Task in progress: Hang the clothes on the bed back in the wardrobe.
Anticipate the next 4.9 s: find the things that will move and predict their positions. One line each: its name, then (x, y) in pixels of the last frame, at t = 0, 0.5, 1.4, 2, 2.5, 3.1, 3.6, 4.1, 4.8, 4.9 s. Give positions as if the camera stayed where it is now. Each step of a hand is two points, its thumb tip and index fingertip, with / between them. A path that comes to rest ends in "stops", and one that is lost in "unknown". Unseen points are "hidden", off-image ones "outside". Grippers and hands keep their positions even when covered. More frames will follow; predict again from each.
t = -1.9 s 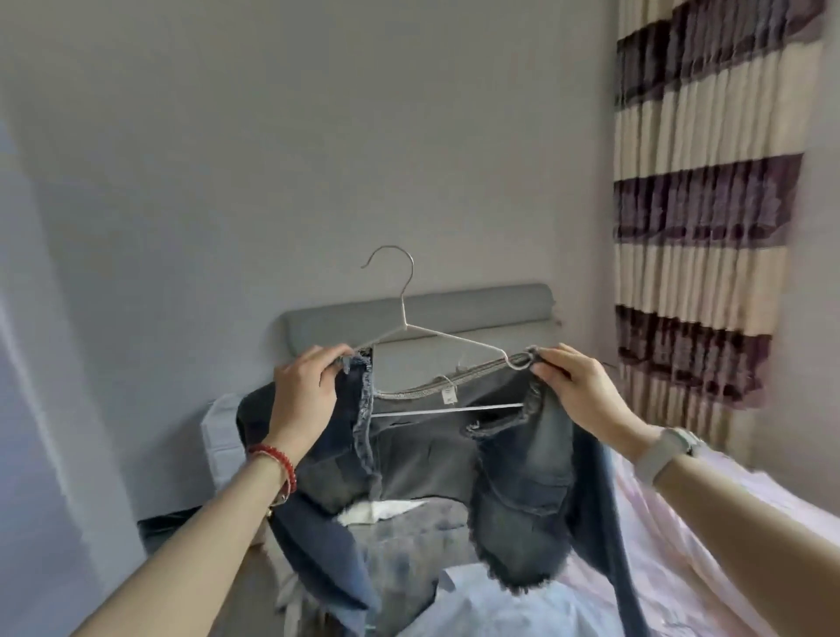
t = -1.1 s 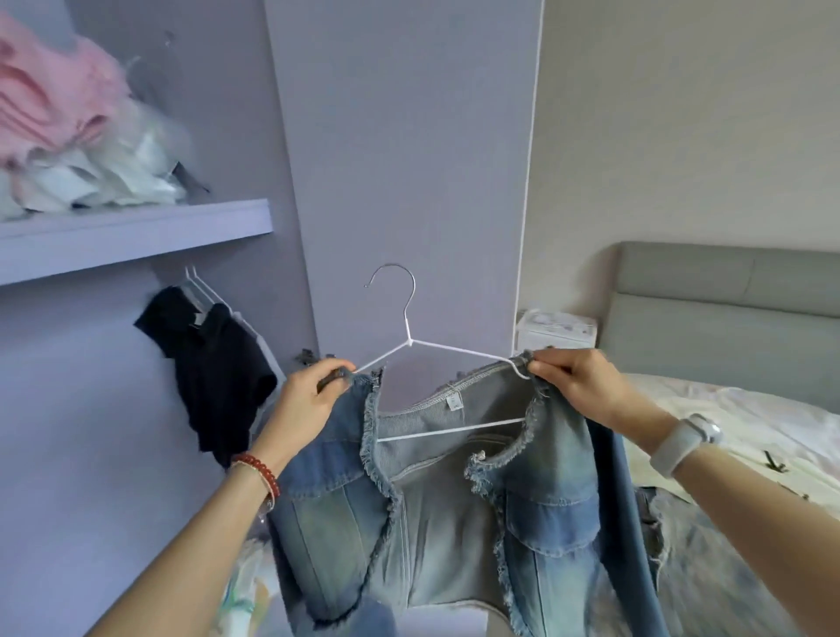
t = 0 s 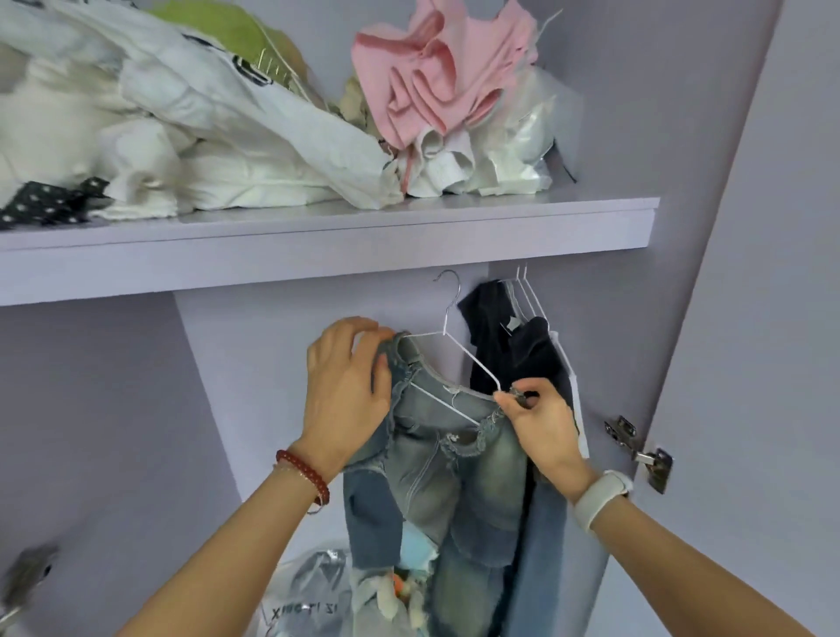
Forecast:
denim jacket on hanger: (453, 486) (511, 333) (638, 609) stops
left hand: (376, 352)/(386, 331) (412, 263)/(398, 202) (451, 388)/(438, 342) outside unknown
right hand: (497, 391)/(511, 385) (503, 313)/(513, 308) (541, 391)/(537, 359) outside unknown

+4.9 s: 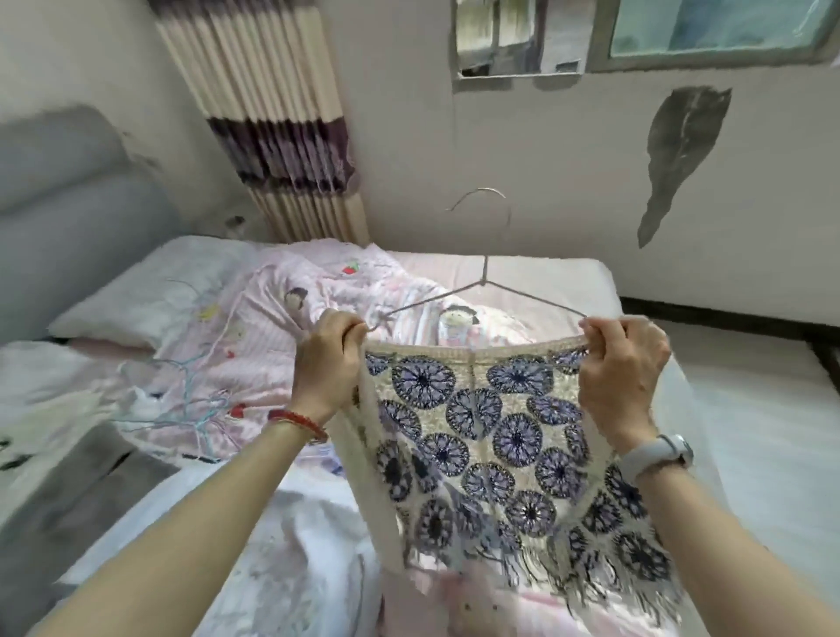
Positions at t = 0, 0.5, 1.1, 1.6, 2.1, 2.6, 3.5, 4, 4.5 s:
blue and cream crochet cardigan on hanger: (492, 460) outside hidden hidden hidden hidden hidden hidden hidden
white sequined T-shirt on hanger: (269, 558) (269, 558) (269, 558) (269, 558) (269, 558) (269, 558) (269, 558) (269, 558) (181, 626)
left hand: (358, 323)/(361, 326) outside unknown
right hand: (595, 330)/(588, 328) (18, 358)/(12, 363) unknown

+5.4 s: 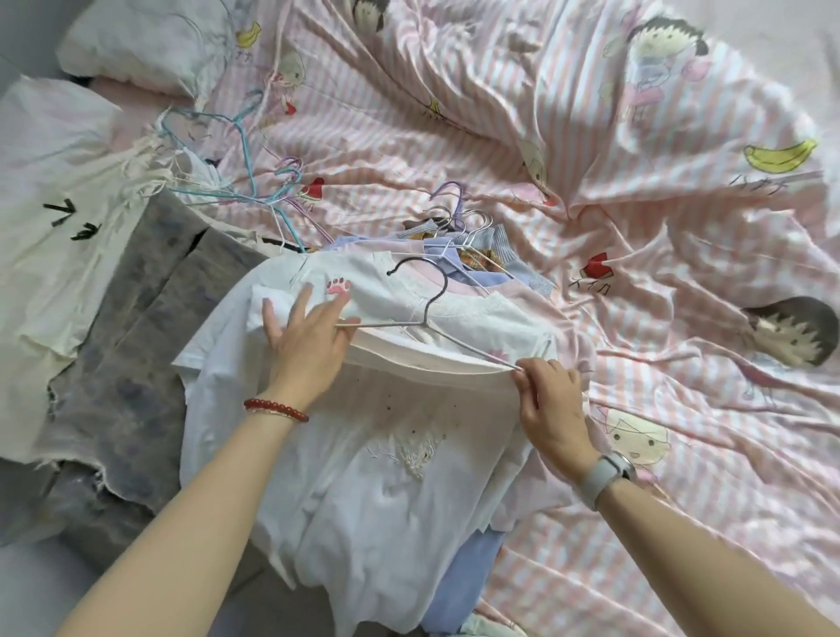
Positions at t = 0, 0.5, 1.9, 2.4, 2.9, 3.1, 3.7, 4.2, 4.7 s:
white sequined T-shirt on hanger: (394, 440) (322, 558) hidden hidden hidden hidden hidden hidden hidden
white T-shirt with pink paw prints on hanger: (394, 296) (394, 296) (394, 296) (394, 296) (394, 296) (394, 296) (394, 296) (394, 296) (352, 399)
left hand: (344, 323)/(344, 292) (256, 526)/(267, 533) unknown
right hand: (518, 370)/(514, 377) (435, 449)/(445, 460) unknown

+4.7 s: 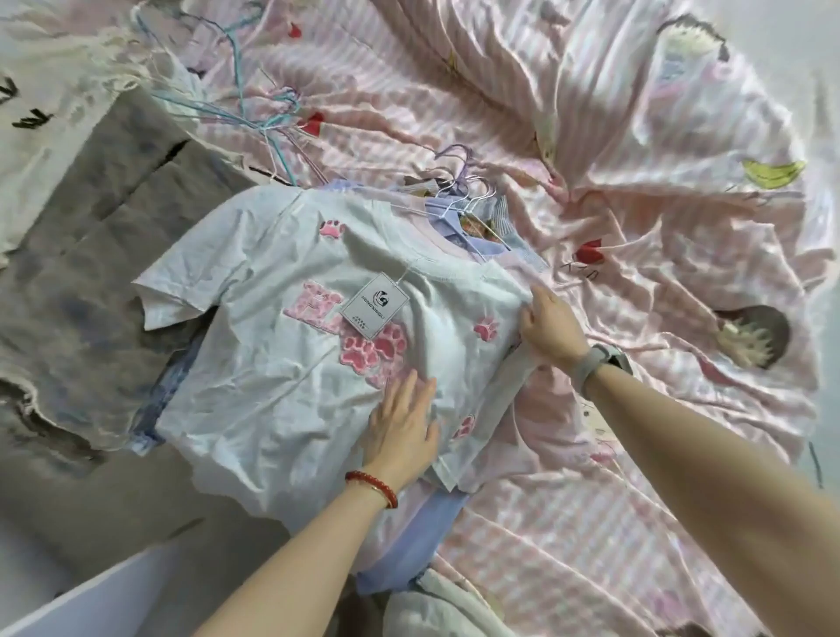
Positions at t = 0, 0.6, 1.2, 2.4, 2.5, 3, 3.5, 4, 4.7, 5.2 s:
white T-shirt with pink paw prints on hanger: (348, 348) (362, 364) (359, 430) outside outside hidden hidden hidden hidden hidden
left hand: (432, 412)/(428, 370) (381, 307)/(373, 260) (305, 370)/(311, 376) unknown
right hand: (528, 307)/(528, 305) (509, 297)/(515, 324) (476, 363)/(482, 343) unknown

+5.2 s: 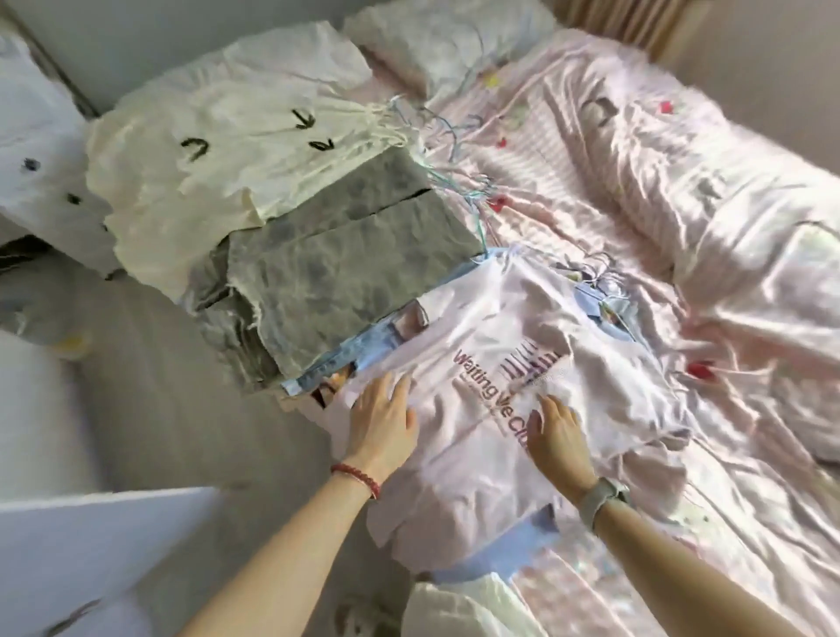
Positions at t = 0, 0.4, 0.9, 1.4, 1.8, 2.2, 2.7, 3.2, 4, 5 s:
pink lettered T-shirt on hanger: (505, 394) (522, 388) (535, 389) (560, 398) (502, 443) (295, 529) outside outside hidden hidden
left hand: (408, 401)/(407, 364) (552, 416)/(558, 386) (562, 397)/(565, 393) (606, 317)/(582, 322) (428, 361)/(429, 361) (61, 564)/(86, 561) outside unknown
right hand: (535, 418)/(537, 398) (675, 381)/(681, 377) (658, 369)/(660, 381) (700, 404)/(700, 414) (563, 390)/(561, 389) (312, 451)/(304, 430) outside unknown

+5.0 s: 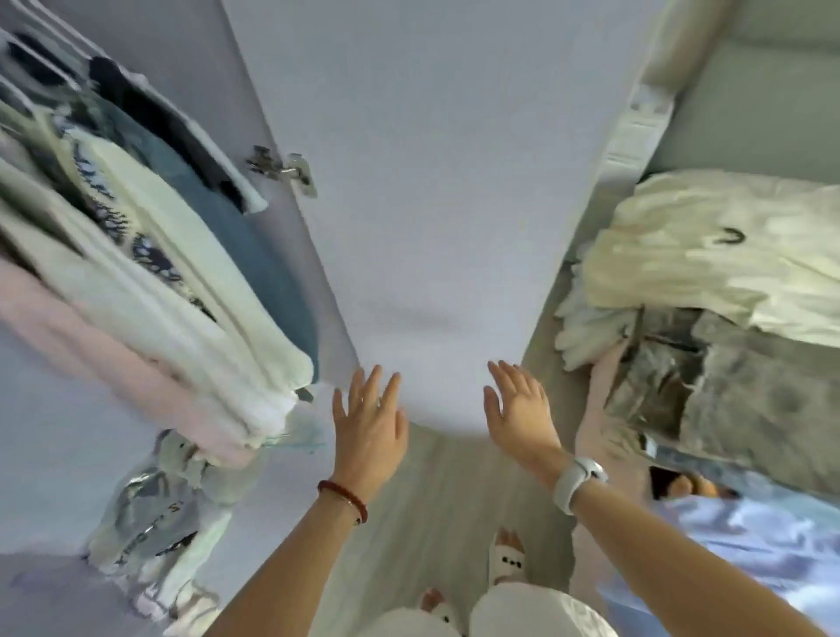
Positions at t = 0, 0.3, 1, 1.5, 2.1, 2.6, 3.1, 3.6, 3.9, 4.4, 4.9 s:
light blue button-up shirt on hanger: (735, 565) (735, 565) (735, 565) outside outside outside outside (482, 488) (273, 462) (52, 439) (19, 333)
left hand: (398, 420)/(396, 385) (653, 488)/(660, 456) outside outside outside outside (828, 514)/(799, 524) (344, 404)/(348, 417) (107, 398)/(123, 410) outside outside
right hand: (489, 387)/(491, 358) (744, 565)/(746, 545) outside outside outside outside outside (542, 425)/(532, 413) (319, 370)/(324, 369) (54, 269)/(79, 288) (2, 191)/(28, 194)

